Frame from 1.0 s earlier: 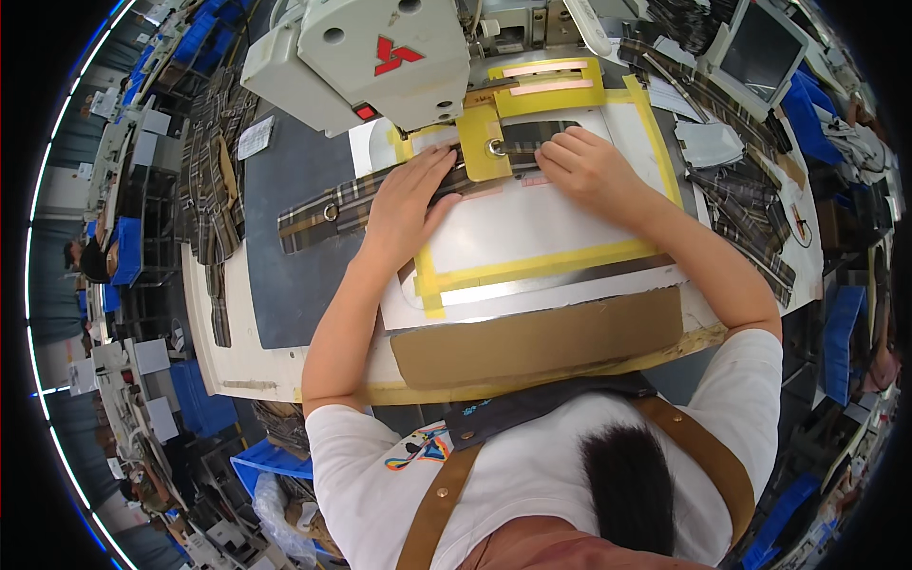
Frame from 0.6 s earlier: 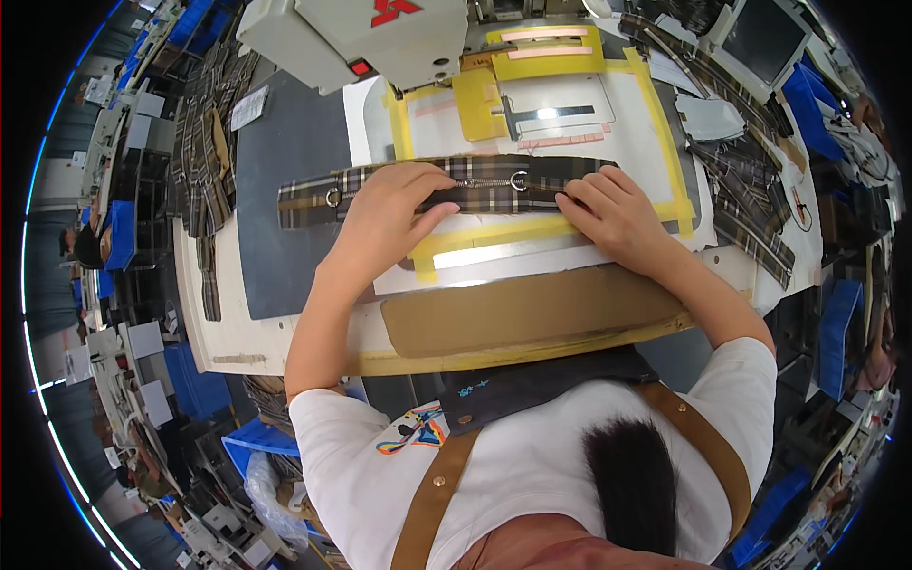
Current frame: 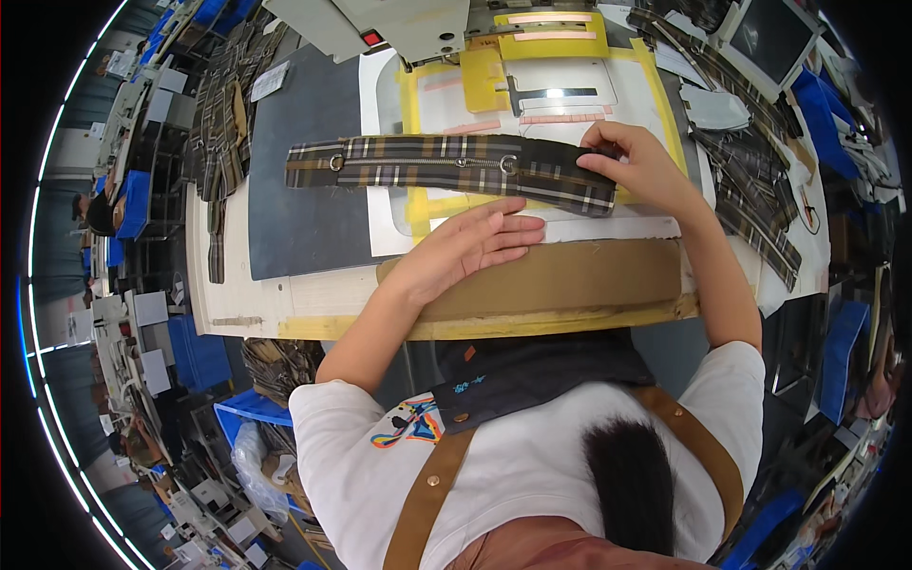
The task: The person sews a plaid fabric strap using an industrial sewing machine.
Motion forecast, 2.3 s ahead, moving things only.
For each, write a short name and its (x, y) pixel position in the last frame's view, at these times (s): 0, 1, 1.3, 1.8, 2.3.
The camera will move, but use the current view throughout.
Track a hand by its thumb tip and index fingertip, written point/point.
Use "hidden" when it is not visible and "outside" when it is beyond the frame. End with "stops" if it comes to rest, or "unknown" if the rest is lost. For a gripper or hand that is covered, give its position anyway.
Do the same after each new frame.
plaid fabric strap with zipper: (445, 161) (428, 151) (428, 152) (443, 145) (432, 159)
left hand: (504, 214)/(528, 208) (475, 156)/(497, 153) (466, 155)/(494, 161) (362, 153)/(380, 138) (309, 190)/(320, 172)
right hand: (582, 165)/(589, 156) (590, 158)/(596, 168) (601, 134)/(600, 165) (607, 143)/(623, 161) (612, 139)/(625, 159)

